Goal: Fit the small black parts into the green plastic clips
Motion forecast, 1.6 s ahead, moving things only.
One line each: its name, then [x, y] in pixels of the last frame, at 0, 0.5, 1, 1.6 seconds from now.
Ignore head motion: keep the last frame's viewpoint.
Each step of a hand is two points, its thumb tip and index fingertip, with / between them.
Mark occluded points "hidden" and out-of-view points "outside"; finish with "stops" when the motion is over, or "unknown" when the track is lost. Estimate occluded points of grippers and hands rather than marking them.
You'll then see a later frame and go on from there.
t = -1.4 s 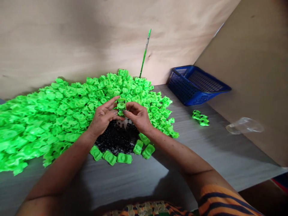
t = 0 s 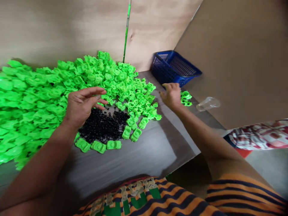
green plastic clip: hidden hidden [106, 94] [92, 96]
left hand: [106, 95]/[104, 91] [99, 91]/[98, 86] [104, 93]/[96, 92] [96, 91]/[89, 87]
right hand: [160, 93]/[159, 89] [112, 101]/[112, 100] [108, 96]/[107, 96] [117, 100]/[116, 104]

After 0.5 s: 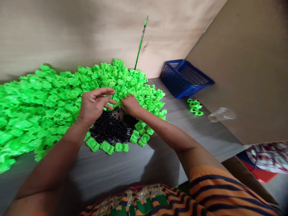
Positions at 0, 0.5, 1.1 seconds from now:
green plastic clip: hidden [117, 98] [105, 99]
left hand: [114, 95]/[113, 91] [116, 97]/[108, 95] [109, 95]/[103, 90]

